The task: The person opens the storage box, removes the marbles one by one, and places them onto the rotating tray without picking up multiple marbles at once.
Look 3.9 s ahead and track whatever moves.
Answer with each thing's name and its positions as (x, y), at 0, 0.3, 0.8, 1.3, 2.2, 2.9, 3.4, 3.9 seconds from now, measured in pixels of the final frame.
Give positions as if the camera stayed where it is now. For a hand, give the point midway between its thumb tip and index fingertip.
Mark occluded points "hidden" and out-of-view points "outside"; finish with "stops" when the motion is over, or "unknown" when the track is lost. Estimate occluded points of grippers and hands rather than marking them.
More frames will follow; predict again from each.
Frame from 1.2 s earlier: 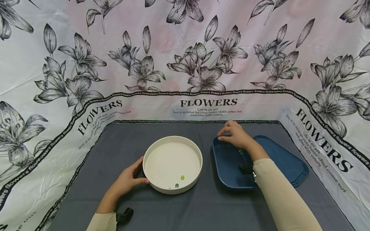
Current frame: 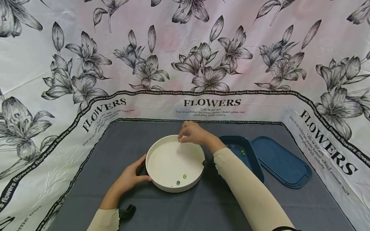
amber glass marble: (179, 141) (174, 145) (172, 151) (177, 184) stops
right hand: (182, 140) (178, 145) (176, 150) (178, 148) (212, 133) (232, 136) (235, 143) (239, 147)

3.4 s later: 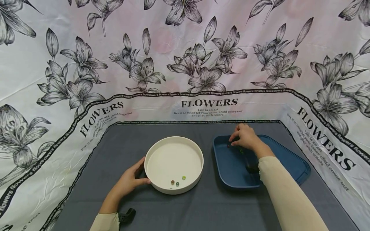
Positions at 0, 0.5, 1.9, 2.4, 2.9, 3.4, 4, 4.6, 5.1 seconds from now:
brownish glass marble: hidden hidden (211, 135) (195, 134) (176, 140) (172, 145) (173, 157) (172, 164) (172, 164)
right hand: (233, 143) (237, 146) (214, 135) (198, 136) (181, 141) (175, 147) (174, 154) (182, 136) (203, 131)

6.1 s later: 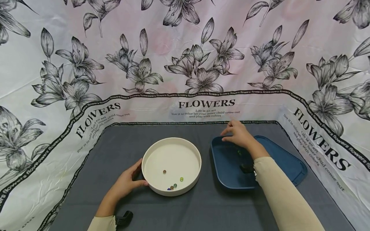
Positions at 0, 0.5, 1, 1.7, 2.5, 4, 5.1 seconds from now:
red glass marble: hidden hidden hidden (223, 148) (217, 137) (168, 142) (161, 165)
right hand: (224, 138) (228, 144) (230, 146) (228, 148) (223, 138) (180, 147) (178, 146)

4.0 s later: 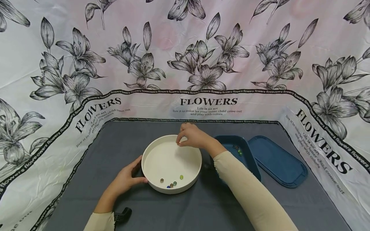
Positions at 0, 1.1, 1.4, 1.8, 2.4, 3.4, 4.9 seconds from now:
red glass marble: (178, 144) (176, 177) stops
right hand: (181, 145) (179, 144) (198, 136) (220, 134) (235, 140) (239, 147) (226, 138)

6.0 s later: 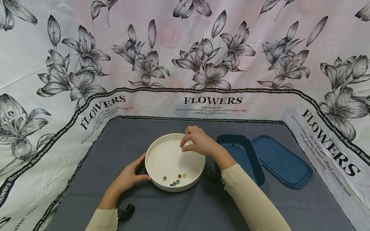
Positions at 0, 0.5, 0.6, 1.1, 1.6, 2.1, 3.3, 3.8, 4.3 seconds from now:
olive-brown glass marble: (182, 150) (172, 157) (173, 157) (186, 172) stops
gray-green glass marble: hidden hidden hidden hidden hidden hidden (236, 147) (234, 142) (230, 139)
right hand: (184, 149) (176, 157) (176, 157) (195, 147) (225, 138) (235, 141) (237, 147) (236, 141) (232, 139)

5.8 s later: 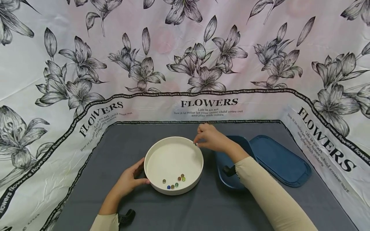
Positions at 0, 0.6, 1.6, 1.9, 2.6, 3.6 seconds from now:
gray-green glass marble: (196, 144) (179, 150) (181, 171) stops
right hand: (198, 145) (183, 149) (192, 141) (209, 137) (221, 145) (220, 144)

